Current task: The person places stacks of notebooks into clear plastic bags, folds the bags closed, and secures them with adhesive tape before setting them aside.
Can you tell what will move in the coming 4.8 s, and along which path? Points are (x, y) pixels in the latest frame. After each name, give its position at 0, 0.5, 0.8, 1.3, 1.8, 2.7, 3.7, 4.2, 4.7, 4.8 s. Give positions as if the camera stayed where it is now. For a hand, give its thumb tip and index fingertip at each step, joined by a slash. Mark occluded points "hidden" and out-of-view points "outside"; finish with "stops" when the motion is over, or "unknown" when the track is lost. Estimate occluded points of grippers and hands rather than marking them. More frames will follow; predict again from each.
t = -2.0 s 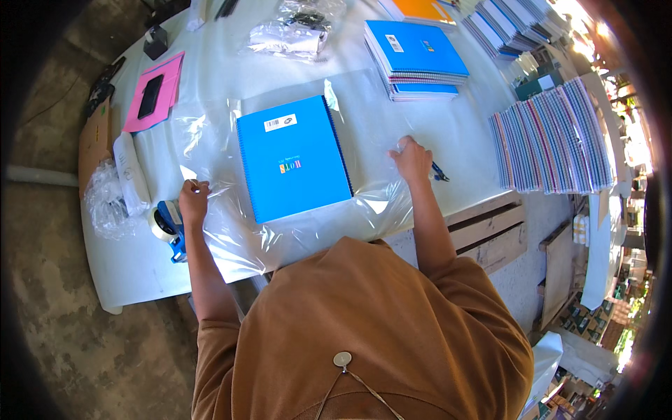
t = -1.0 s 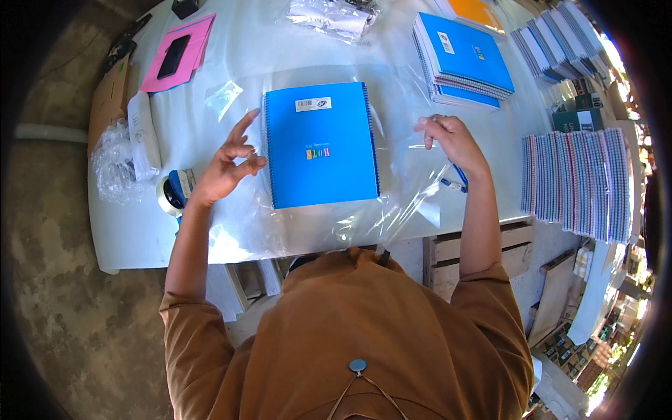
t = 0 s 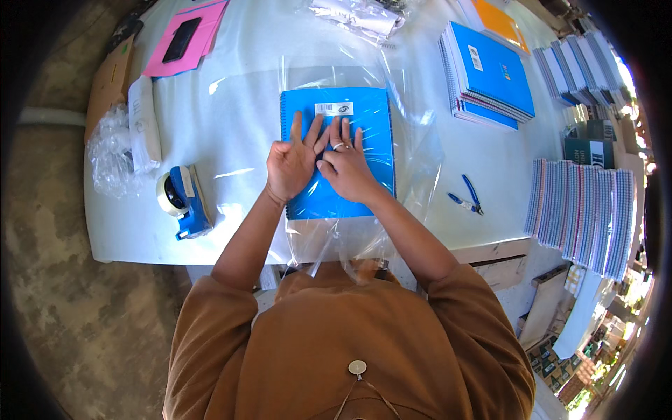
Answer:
stack of blue-covered spiral notebooks: (337, 152) (337, 152) (337, 152) (337, 152) (337, 152) (337, 152) (339, 166) (326, 153) (330, 152) (322, 144)
clear plastic wrapping sheet: (344, 163) (340, 163) (338, 161) (340, 159) (335, 158) (334, 163) (341, 157) (324, 142) (327, 131) (324, 132)
left hand: (293, 140)/(309, 108) (327, 152)/(313, 120) (326, 159)/(315, 122) (338, 219)/(333, 215) (172, 218)/(183, 221) (308, 137)/(301, 155) (286, 168)/(243, 121) (248, 150)/(222, 134) (345, 229)/(284, 93) (256, 221)/(246, 88)
right hand: (319, 164)/(328, 167) (331, 155)/(333, 170) (316, 152)/(329, 158) (325, 167)/(327, 167) (335, 162)/(318, 120) (327, 166)/(323, 93) (404, 161)/(414, 110) (376, 112)/(412, 83) (316, 174)/(343, 117) (310, 171)/(311, 123)

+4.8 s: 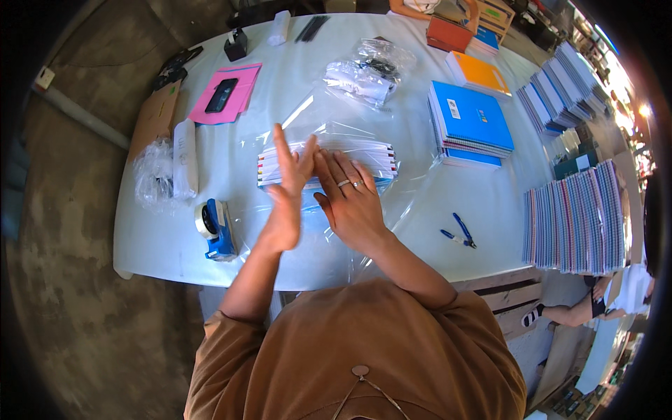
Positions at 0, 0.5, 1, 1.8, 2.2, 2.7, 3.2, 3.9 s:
stack of blue-covered spiral notebooks: (327, 170) (333, 167) (327, 164) (322, 173) (327, 167) (318, 172) (310, 169) (333, 163)
clear plastic wrapping sheet: (327, 160) (333, 156) (327, 161) (326, 171) (329, 167) (319, 172) (305, 168) (335, 140)
left hand: (281, 188)/(280, 129) (333, 140)/(331, 134) (325, 188)/(332, 185) (197, 264)/(207, 260) (243, 203)/(265, 210) (328, 205)/(329, 224) (241, 212)/(263, 176) (194, 90)/(214, 112)
right hand: (319, 193)/(320, 157) (336, 181)/(324, 159) (337, 173)/(335, 172) (337, 180)/(341, 189) (337, 181)/(343, 193) (325, 185)/(307, 150) (381, 181)/(398, 121) (388, 66)/(373, 85)

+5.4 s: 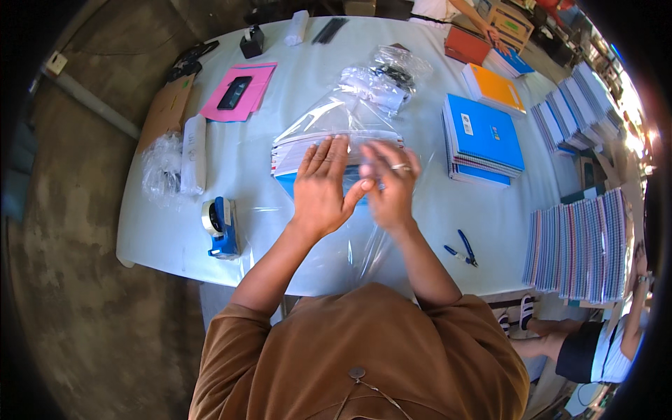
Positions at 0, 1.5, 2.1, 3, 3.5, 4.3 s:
stack of blue-covered spiral notebooks: (336, 168) (330, 165) (327, 168) (330, 171) (400, 219) (629, 246)
clear plastic wrapping sheet: (336, 147) (329, 165) (329, 166) (329, 170) (389, 215) (631, 250)
left hand: (366, 176)/(348, 139) (309, 213)/(311, 217) (200, 257)/(210, 252) (333, 182)/(331, 201) (328, 188)/(346, 182) (616, 219)/(603, 174)
right hand: (362, 171)/(366, 149) (359, 157)/(354, 161) (369, 150)/(367, 156) (360, 176)/(339, 151) (422, 257)/(426, 244) (620, 306)/(635, 292)

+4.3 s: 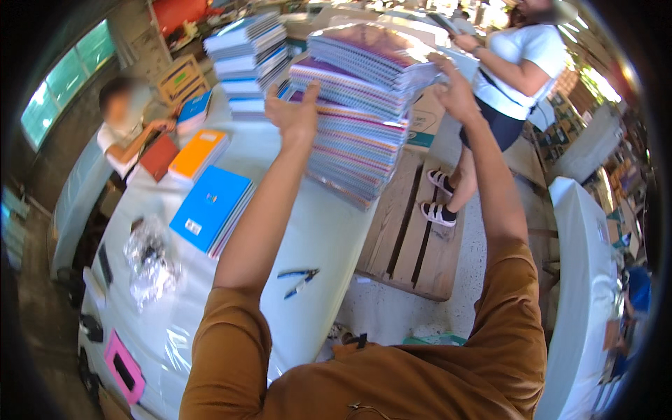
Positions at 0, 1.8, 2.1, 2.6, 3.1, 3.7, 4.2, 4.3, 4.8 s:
clear plastic wrapping sheet: hidden (237, 352) (251, 342) (232, 341) (237, 343) (260, 356) (256, 351) (255, 352) (249, 345)
left hand: (318, 85)/(271, 88) (246, 369)/(218, 364) (228, 370)/(209, 366) (278, 357)/(254, 341) (298, 372)/(278, 357) (302, 398)/(294, 388) (243, 347)/(239, 338) (235, 320)/(224, 307) (191, 235)/(199, 246)
right hand: (438, 86)/(429, 58) (249, 391)/(238, 382) (310, 339)/(302, 311) (301, 321)/(295, 303) (293, 297)/(286, 278) (332, 327)/(319, 316) (283, 343)/(266, 336) (257, 317)/(243, 308) (255, 256)/(250, 245)

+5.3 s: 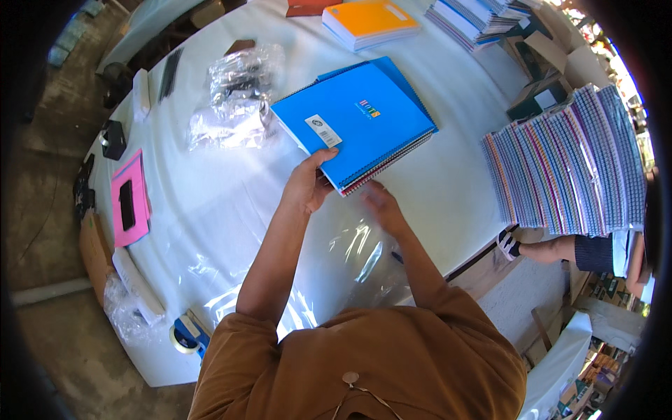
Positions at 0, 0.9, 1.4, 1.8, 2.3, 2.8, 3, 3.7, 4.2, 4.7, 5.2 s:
stack of blue-covered spiral notebooks: (354, 124) (277, 316) (264, 276) (267, 269) (271, 273) stops
clear plastic wrapping sheet: (302, 252) (302, 252) (302, 252) (302, 252) (294, 248) (290, 253) (285, 254) (279, 267) (288, 259) (288, 246) (284, 256)
left hand: (338, 151)/(337, 152) (268, 338)/(226, 295) (267, 306)/(250, 289) (256, 283)/(262, 292) (219, 287)/(207, 287) (204, 277)/(194, 272) (211, 285)/(198, 284) (215, 322)/(216, 321) (300, 290)/(279, 257) (233, 189)/(225, 192) (277, 263)/(256, 241)
right hand: (362, 202)/(361, 185) (342, 299)/(315, 274) (309, 284)/(315, 262) (300, 259)/(310, 257) (385, 224)/(396, 214) (375, 232)/(375, 231) (363, 224)/(354, 219) (307, 251)/(310, 257) (278, 285)/(284, 289) (276, 288)/(286, 286) (274, 286)/(277, 287)

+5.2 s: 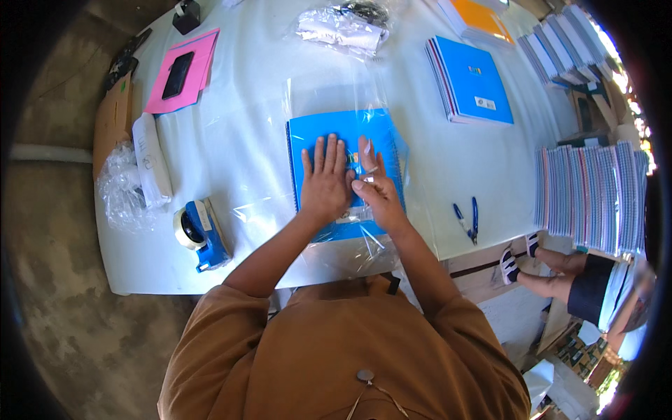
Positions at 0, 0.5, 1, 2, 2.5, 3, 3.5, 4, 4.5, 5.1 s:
stack of blue-covered spiral notebooks: (344, 174) (344, 174) (344, 174) (344, 174) (344, 174) (344, 174) (344, 174) (344, 174) (345, 170) (340, 160)
blue-handled cutting pliers: (468, 222) (468, 222) (468, 222) (468, 222) (468, 222) (468, 222) (468, 222) (468, 222) (468, 222) (504, 215)
left hand: (347, 171)/(335, 140) (351, 182)/(347, 142) (353, 278)/(360, 242) (333, 163)/(320, 136) (357, 233)/(329, 201) (212, 257)/(201, 251) (219, 293)/(223, 293) (333, 174)/(307, 185) (339, 172)/(319, 145) (425, 230)/(434, 187)
right hand: (353, 184)/(350, 188) (333, 189)/(338, 190) (341, 182)/(348, 197) (340, 184)/(343, 196) (332, 192)/(337, 196) (346, 201)/(338, 195) (344, 198)/(331, 158) (334, 204)/(325, 132) (414, 150)/(436, 123) (484, 212)/(498, 199)

